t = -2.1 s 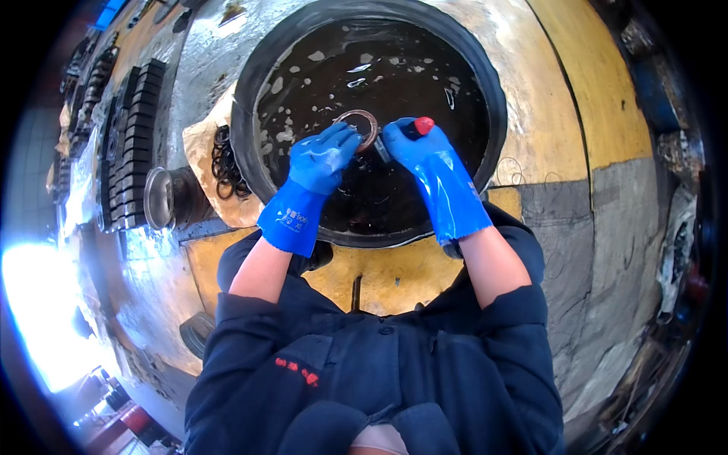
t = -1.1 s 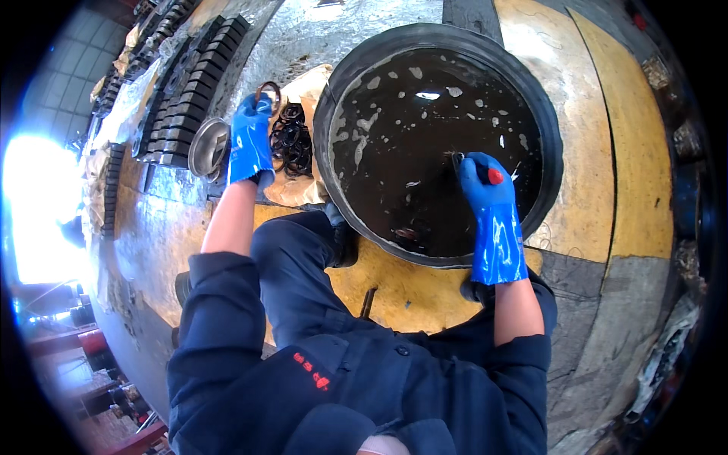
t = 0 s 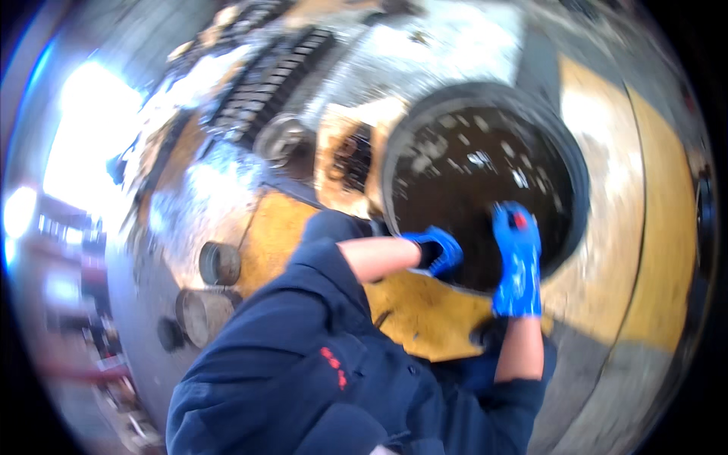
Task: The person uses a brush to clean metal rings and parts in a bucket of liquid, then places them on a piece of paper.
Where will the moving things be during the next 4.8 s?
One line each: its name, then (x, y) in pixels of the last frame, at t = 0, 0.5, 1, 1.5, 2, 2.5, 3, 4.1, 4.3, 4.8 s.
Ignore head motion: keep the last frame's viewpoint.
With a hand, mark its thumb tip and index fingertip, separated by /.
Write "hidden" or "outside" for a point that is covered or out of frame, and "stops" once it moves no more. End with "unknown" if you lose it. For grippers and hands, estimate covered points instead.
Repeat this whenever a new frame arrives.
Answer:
brush with red-tipped black handle: (510, 216) (524, 236) (519, 222) (499, 220) (478, 218) (492, 222) (462, 227) (473, 214) (469, 216) (484, 224)
left hand: (440, 270)/(435, 267) (459, 270)/(459, 267) (448, 193)/(456, 200) (451, 201)/(454, 204) (443, 195)/(451, 199) (450, 197)/(458, 201) (454, 202)/(459, 216) (456, 204)/(462, 205) (454, 202)/(458, 204) (456, 200)/(456, 193)
right hand: (498, 209)/(502, 207) (509, 231)/(513, 235) (509, 210)/(505, 214) (493, 212)/(493, 222) (468, 213)/(469, 215) (476, 208)/(471, 216) (454, 229)/(456, 224) (471, 207)/(474, 208) (464, 209)/(466, 208) (476, 214)/(474, 225)

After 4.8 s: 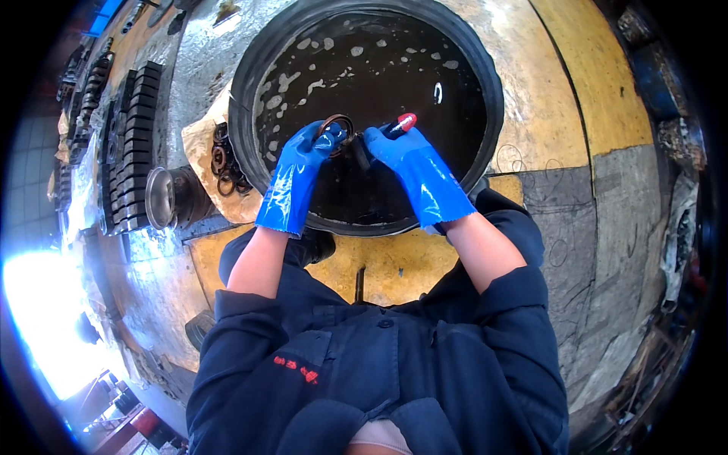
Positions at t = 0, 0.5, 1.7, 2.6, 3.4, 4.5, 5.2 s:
brush with red-tipped black handle: (382, 136) (369, 132) (371, 142) (365, 129) (384, 141) (388, 130) (383, 133)
brown metal ring: (334, 135) (331, 140) (351, 136) (336, 132) (330, 134) (328, 134) (338, 126)
left hand: (336, 133)/(333, 124) (327, 135)/(335, 133) (345, 140)/(344, 118) (334, 134)/(341, 131) (330, 129)/(333, 126) (320, 129)/(327, 125) (336, 129)/(335, 121)
right hand: (367, 132)/(373, 143) (356, 134)/(360, 127) (372, 150)/(377, 146) (359, 131)/(359, 124) (371, 136)/(377, 145) (379, 129)/(390, 134) (370, 126)/(372, 135)

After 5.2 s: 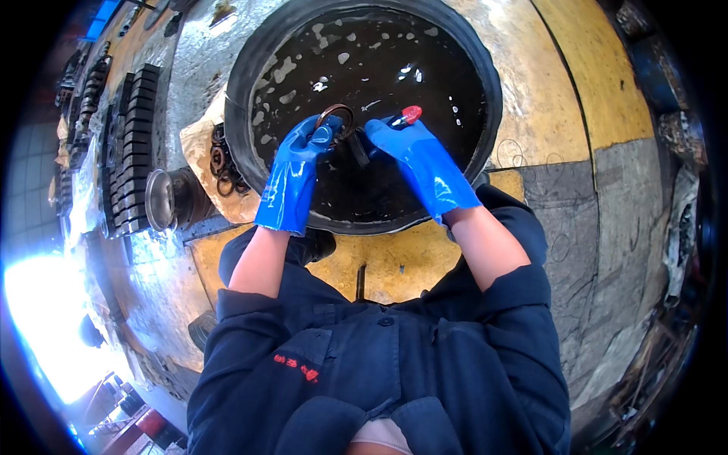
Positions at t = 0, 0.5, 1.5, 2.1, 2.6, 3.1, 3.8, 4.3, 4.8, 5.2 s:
brush with red-tipped black handle: (381, 130) (377, 131) (374, 122) (362, 128) (375, 134) (362, 142) (387, 120) (382, 127) (407, 107) (382, 136)
brown metal ring: (334, 124) (349, 126) (333, 132) (337, 129) (346, 133) (325, 131) (330, 134) (341, 122) (344, 120) (356, 138)
left hand: (333, 127)/(332, 119) (338, 130)/(338, 113) (331, 129)/(336, 127) (337, 131)/(337, 127) (340, 134)/(341, 129) (321, 126)/(329, 127) (321, 134)/(329, 130) (335, 144)/(342, 124) (334, 146)/(344, 124) (340, 158)/(354, 146)
right hand: (367, 123)/(370, 131) (360, 137)/(367, 137) (362, 119)/(364, 115) (358, 125)/(360, 124) (357, 138)/(362, 140) (347, 146)/(352, 142) (377, 124)/(383, 124) (366, 125)/(372, 136) (388, 103)/(388, 104) (377, 133)/(375, 122)

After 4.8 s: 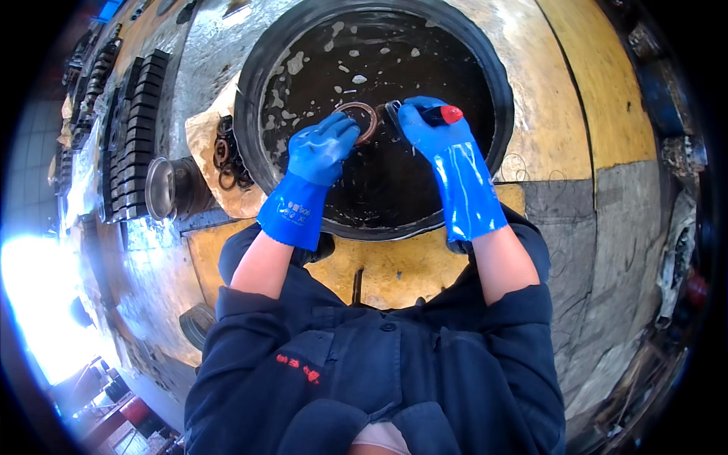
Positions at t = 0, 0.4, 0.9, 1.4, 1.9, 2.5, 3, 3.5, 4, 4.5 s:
brush with red-tipped black handle: (419, 116) (393, 143) (416, 112) (421, 112) (412, 109) (407, 111) (400, 113) (396, 115) (385, 126) (387, 123)
brown metal ring: (355, 123) (364, 142) (216, 115) hidden hidden hidden hidden hidden hidden hidden
left hand: (342, 149)/(355, 128) (347, 161)/(362, 150) (219, 119)/(218, 112) (197, 116)/(198, 110) (389, 180)/(382, 149) (376, 201)/(371, 190) (370, 186)/(369, 172) (330, 136)/(336, 136) (339, 137)/(342, 136) (338, 131)/(338, 124)
right hand: (401, 110)/(401, 111) (388, 139)/(386, 128) (401, 109)/(404, 101) (404, 108)/(406, 103) (398, 107)/(403, 102) (398, 111)/(402, 107) (388, 116)/(394, 112) (378, 115)/(376, 115) (374, 125)/(378, 119) (373, 122)/(378, 127)

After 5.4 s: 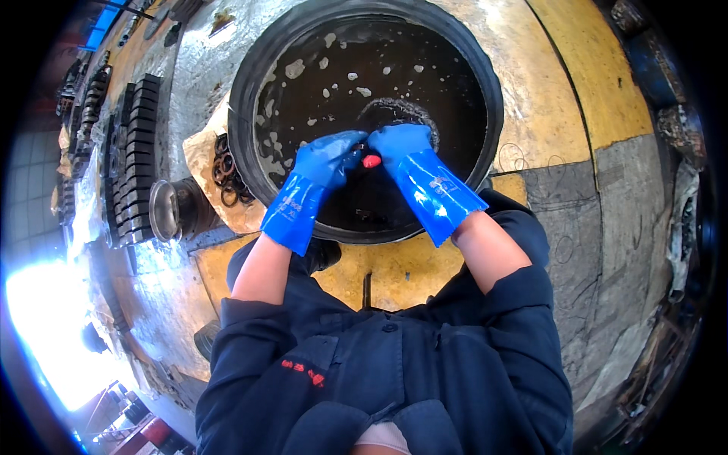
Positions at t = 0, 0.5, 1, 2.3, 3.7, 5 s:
brush with red-tipped black handle: (375, 148) (383, 125) (375, 126) (361, 149) (362, 150) (380, 144)
brown metal ring: (357, 148) (341, 140) (337, 138) (335, 134) (337, 134) (347, 136)
left hand: (353, 154)/(358, 134) (330, 137)/(336, 136) (331, 136)/(334, 135) (335, 134)/(336, 132) (338, 133)/(338, 130) (337, 139)/(333, 129)
right hand: (383, 151)/(379, 151) (369, 130)/(370, 122) (363, 129)/(362, 124) (353, 152)/(354, 146) (355, 150)/(360, 142) (369, 130)/(370, 142)

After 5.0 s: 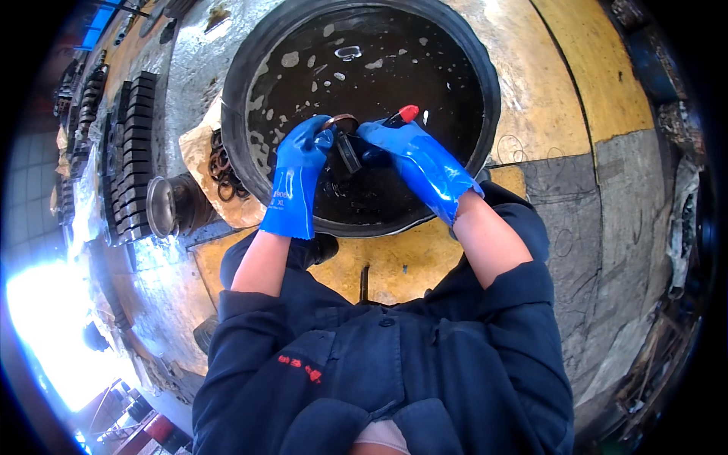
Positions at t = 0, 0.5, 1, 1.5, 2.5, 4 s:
brush with red-tipped black handle: (373, 136) (377, 135) (385, 126) (380, 122) (370, 135) (367, 144)
brown metal ring: (340, 129) (347, 122) (341, 135) (342, 125) (327, 123) (339, 137)
left hand: (330, 132)/(325, 122) (327, 124)/(333, 114) (334, 132)/(330, 123) (337, 128)/(336, 121) (322, 123)/(325, 121) (325, 137)/(339, 133)
right hand: (362, 122)/(363, 134) (356, 136)/(366, 141) (379, 137)/(387, 132) (366, 121)/(369, 130) (350, 132)/(354, 139) (361, 142)/(364, 138)

